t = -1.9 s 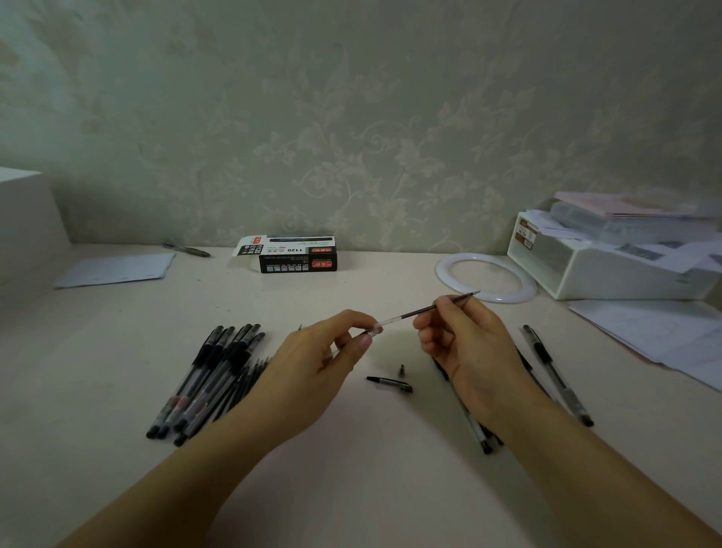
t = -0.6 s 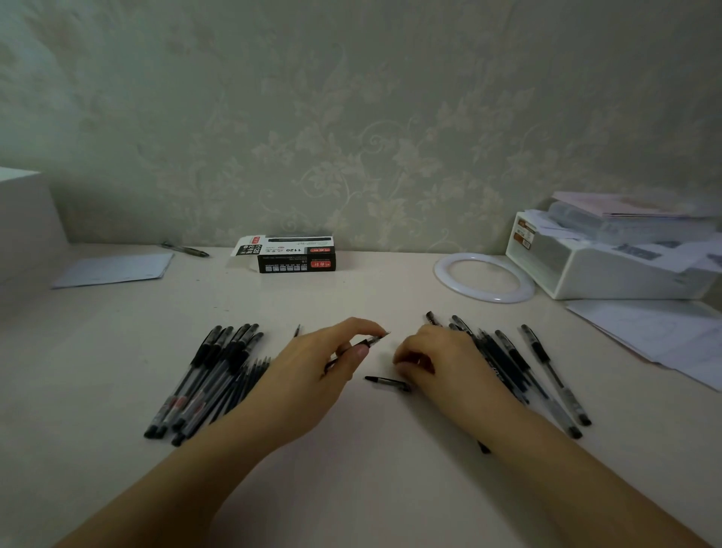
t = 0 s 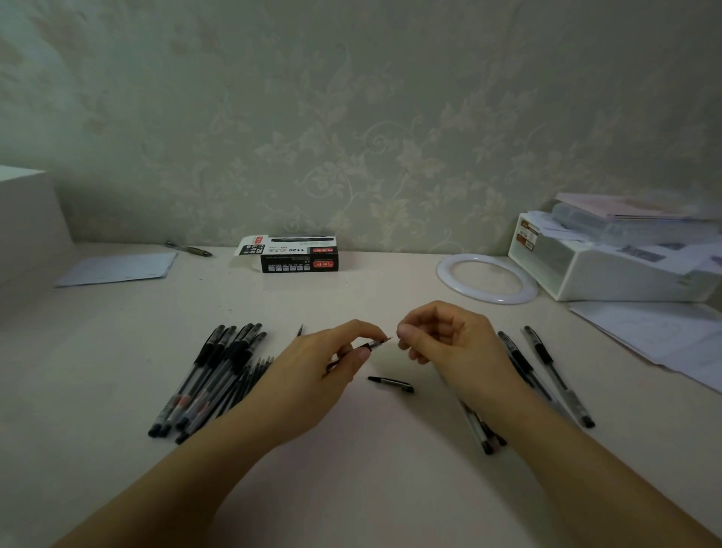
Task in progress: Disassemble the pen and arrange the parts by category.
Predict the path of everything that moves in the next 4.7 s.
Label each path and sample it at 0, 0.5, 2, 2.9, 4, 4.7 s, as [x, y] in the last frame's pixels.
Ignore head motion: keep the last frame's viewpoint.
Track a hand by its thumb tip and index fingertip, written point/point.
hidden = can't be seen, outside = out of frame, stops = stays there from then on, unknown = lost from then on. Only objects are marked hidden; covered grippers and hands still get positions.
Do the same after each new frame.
small metal pen tip cone: [398, 334] [383, 352] [385, 356] [377, 346] hidden hidden
clear pen cap with black clip: [391, 384] [391, 384] [391, 384] [389, 358] stops
left hand: [370, 345]/[393, 339] [378, 358]/[384, 355] [380, 362]/[384, 362] [365, 352]/[367, 351] [373, 367]/[375, 368] [376, 363]/[376, 366]
right hand: [398, 330]/[398, 330] [386, 352]/[384, 349] [383, 341]/[390, 369] [390, 355]/[389, 359] [381, 361]/[377, 363] [382, 357]/[376, 357]

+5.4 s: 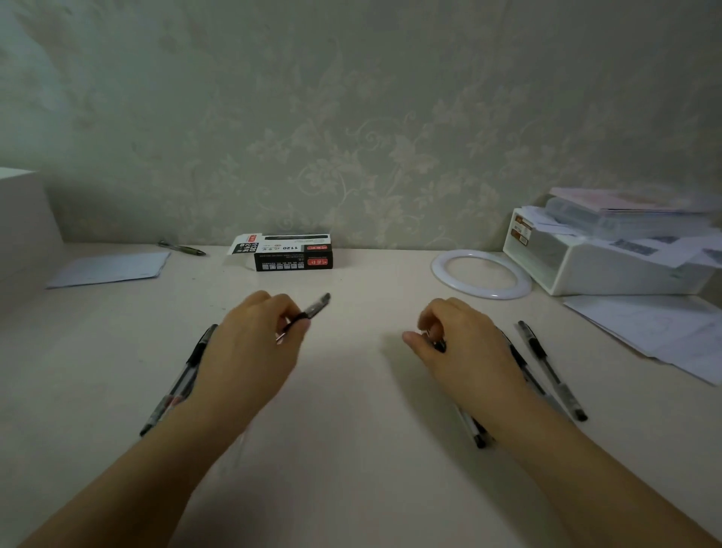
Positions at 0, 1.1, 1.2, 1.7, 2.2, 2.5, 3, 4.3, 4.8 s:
black gel pen: [283, 332] [272, 344] [276, 339] [268, 347] [254, 361] stops
clear pen cap with black clip: [318, 305] [282, 332] [283, 330] hidden hidden hidden hidden hidden hidden
black gel pen: [466, 421] [457, 403] [453, 402] [448, 404] [362, 343] [343, 355] [335, 354] stops
clear pen cap with black clip: hidden hidden hidden [408, 352] [394, 328] [384, 339] [382, 333] [385, 396] [385, 396]
thin black ink refill: [299, 363] [299, 363] [299, 363] [318, 341] [314, 330] [311, 322] stops
left hand: [303, 313]/[299, 316] [278, 331]/[271, 308] [289, 324]/[281, 301] [313, 335]/[312, 327] [372, 340]/[369, 349] [367, 349]/[370, 354] [374, 343]/[366, 355] [372, 359]/[368, 356] [365, 346]/[370, 361]
right hand: [404, 330]/[420, 328] [421, 340]/[434, 354] [423, 331]/[432, 343] [406, 345]/[423, 357] [376, 334]/[377, 340] [374, 336]/[369, 345] [370, 331]/[371, 341] [365, 343]/[370, 362] [368, 338]/[371, 354]

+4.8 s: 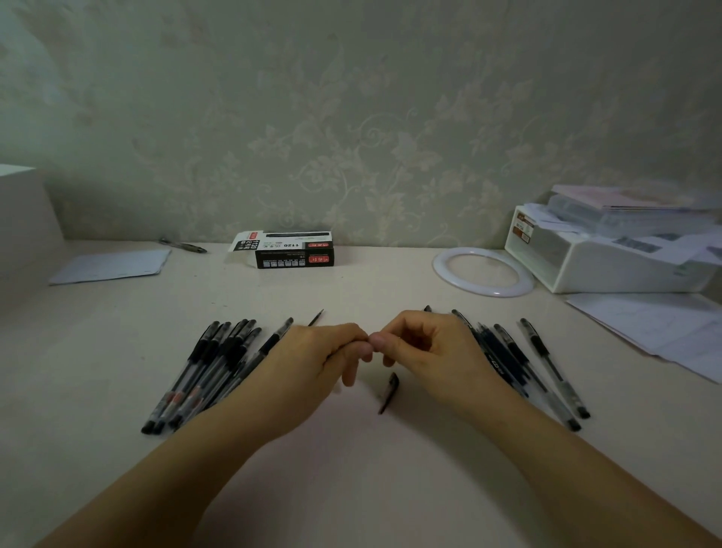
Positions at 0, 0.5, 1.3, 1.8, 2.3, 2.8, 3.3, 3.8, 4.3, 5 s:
black gel pen: [336, 354] [336, 348] [331, 351] [330, 350] [341, 343] [342, 342] [335, 345] [330, 340] [301, 344] [284, 343]
small metal pen tip cone: hidden hidden [377, 334] [387, 327] [393, 361] stops
thin black ink refill: hidden hidden hidden [380, 330] [381, 326] [383, 323] [383, 323] [469, 345] [474, 352] hidden
left hand: [367, 343]/[372, 358] [371, 339]/[363, 348] [366, 337]/[361, 349] [365, 333]/[375, 329] [354, 331]/[384, 319] [356, 330]/[384, 315] [362, 332]/[389, 310] [352, 324]/[372, 309] [336, 341]/[324, 320] [306, 341]/[284, 325]
right hand: [370, 335]/[373, 351] [375, 332]/[375, 339] [378, 335]/[372, 329] [387, 320]/[386, 322] [389, 357]/[392, 357] [386, 338]/[388, 343] [379, 325]/[367, 328] [460, 276]/[458, 288] [458, 322]/[460, 330] [399, 330]/[397, 329]

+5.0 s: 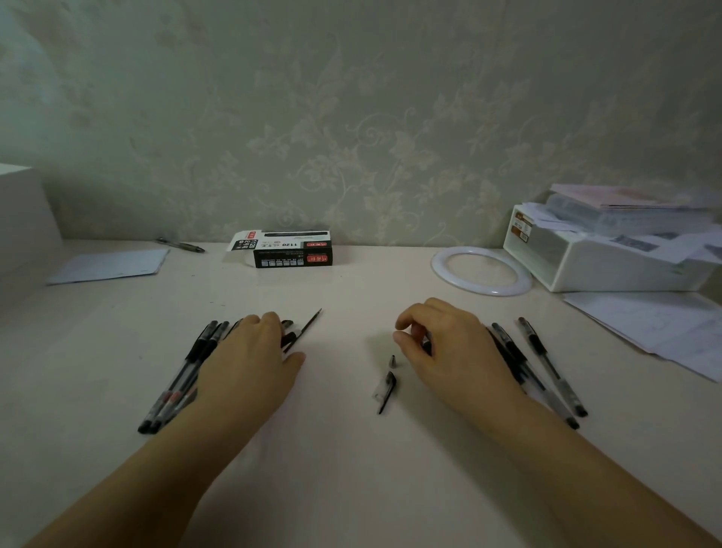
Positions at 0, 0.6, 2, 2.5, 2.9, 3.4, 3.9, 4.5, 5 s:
black gel pen: [282, 342] [293, 341] [335, 341] [335, 343] [331, 345] [329, 347] [329, 352] [325, 353] [322, 352]
clear pen cap with black clip: [386, 391] [386, 391] [386, 391] [386, 391] [386, 391] [388, 382] [395, 365] [393, 370] [393, 370]
small metal pen tip cone: [393, 362] [393, 362] [393, 362] [393, 362] [393, 362] hidden hidden [367, 331] [365, 334]
thin black ink refill: hidden hidden [423, 302] [423, 303] [375, 314] [374, 318] [374, 323] [362, 322] [360, 315]
thin black ink refill: [303, 331] [309, 334] hidden hidden hidden hidden hidden [288, 434] [314, 416]
left hand: [304, 340]/[282, 325] [296, 328]/[282, 340] [361, 332]/[377, 318] [365, 334]/[381, 321] [361, 332]/[366, 303] [360, 333]/[368, 317] [360, 338]/[370, 323] [366, 338]/[368, 352] [364, 332]/[363, 355]
right hand: [396, 329]/[395, 327] [395, 334]/[393, 334] [419, 290]/[402, 304] [417, 290]/[401, 306] [356, 352]/[361, 339] [364, 369]/[371, 371] [392, 342]/[388, 334] [375, 334]/[369, 321] [369, 342]/[363, 336]

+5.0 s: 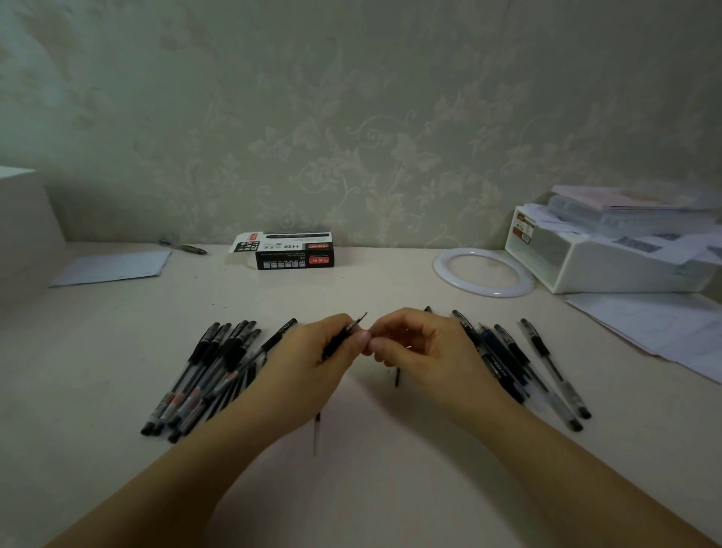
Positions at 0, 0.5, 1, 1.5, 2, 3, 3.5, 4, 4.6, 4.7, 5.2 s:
black gel pen: [325, 354] [327, 360] [332, 364] [334, 360] [338, 364] [326, 353] [329, 368] [327, 367] [328, 361] stops
clear pen cap with black clip: [396, 373] [396, 373] [396, 373] [396, 373] [396, 371] [395, 367] [390, 365] [389, 356] [385, 337] [384, 338] [382, 344]
small metal pen tip cone: [368, 336] [376, 335] [370, 342] [375, 343] [377, 351] [369, 339] [369, 359] [367, 353] hidden hidden hidden
left hand: [366, 334]/[366, 357] [369, 338]/[380, 342] [372, 347]/[381, 366] [372, 350]/[383, 349] [379, 358]/[386, 357] [362, 343]/[366, 345] [374, 378]/[364, 376] [367, 358]/[366, 366] [365, 350]/[378, 348] [366, 350]/[377, 348] [368, 350]/[362, 349]
right hand: [371, 344]/[366, 338] [382, 334]/[376, 327] [373, 345]/[368, 338] [373, 333]/[377, 344] [376, 336]/[383, 364] [378, 350]/[387, 342] [368, 355]/[375, 356] [391, 349]/[379, 340] [385, 328]/[383, 327] [381, 329]/[379, 328] [373, 337]/[371, 337]

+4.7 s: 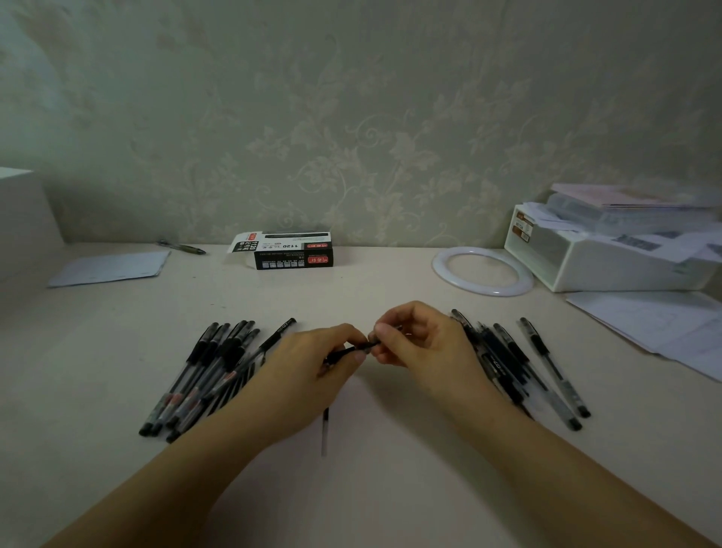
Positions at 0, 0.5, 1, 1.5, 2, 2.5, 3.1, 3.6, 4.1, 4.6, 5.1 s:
black gel pen: [326, 362] [329, 360] [333, 363] [331, 358] [292, 325] [250, 336] [246, 364] [246, 364] [246, 364] [246, 364] hidden
clear pen cap with black clip: [382, 338] [381, 343] [388, 344] [388, 338] [330, 301] [265, 330] hidden hidden hidden hidden hidden
black gel pen: hidden hidden hidden hidden hidden [453, 383] [437, 375] [385, 370] [357, 346] [333, 351] [314, 333]
clear pen cap with black clip: hidden hidden hidden hidden hidden [419, 336] [411, 323] [397, 313] [394, 320] [387, 331] [397, 327]
left hand: [365, 350]/[376, 348] [367, 350]/[361, 349] [367, 355]/[361, 360] [370, 351]/[362, 356] [319, 312]/[312, 311] [258, 325]/[251, 319] [363, 340]/[363, 333] [358, 352]/[346, 363] [372, 343]/[375, 346] [371, 340]/[348, 360] [358, 324]/[325, 340]
right hand: [380, 329]/[378, 327] [371, 337]/[370, 337] [367, 344]/[370, 358] [367, 332]/[370, 357] [378, 329]/[379, 333] [422, 330]/[436, 330] [412, 331]/[426, 339] [389, 320]/[395, 343] [373, 328]/[369, 344] [370, 328]/[372, 338] [388, 329]/[398, 328]

